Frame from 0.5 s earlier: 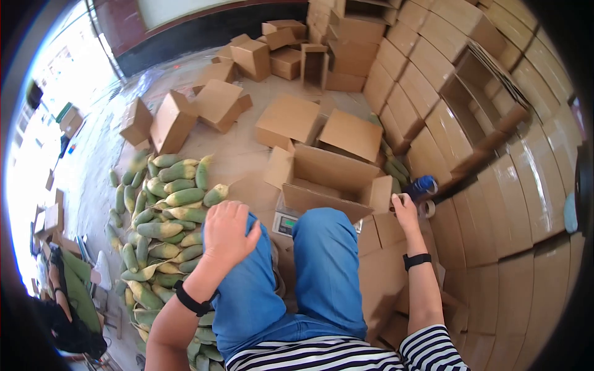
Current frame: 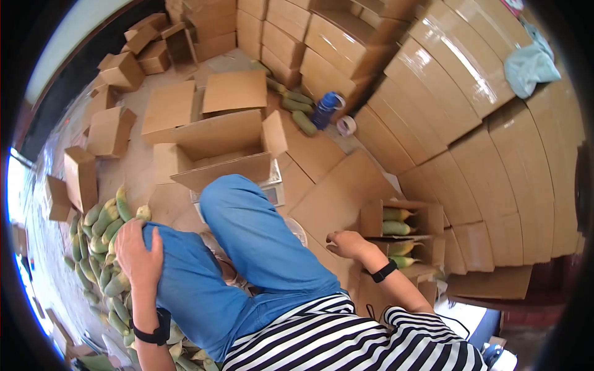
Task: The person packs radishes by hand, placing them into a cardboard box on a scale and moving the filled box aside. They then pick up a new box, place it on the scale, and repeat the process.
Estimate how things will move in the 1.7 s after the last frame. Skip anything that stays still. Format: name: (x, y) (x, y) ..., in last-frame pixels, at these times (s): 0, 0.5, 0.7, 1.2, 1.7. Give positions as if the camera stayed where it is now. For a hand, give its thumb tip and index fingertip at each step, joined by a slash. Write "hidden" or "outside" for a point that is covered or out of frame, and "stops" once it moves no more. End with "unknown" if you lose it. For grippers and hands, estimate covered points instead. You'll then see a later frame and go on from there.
green radish with a pale yellow end: (123, 292) (123, 292) (123, 292) (123, 292) (154, 301)
right hand: (331, 247)/(332, 241) (370, 232)/(373, 228) (354, 237)/(357, 233) (353, 191)/(350, 179) (327, 166)/(326, 153)

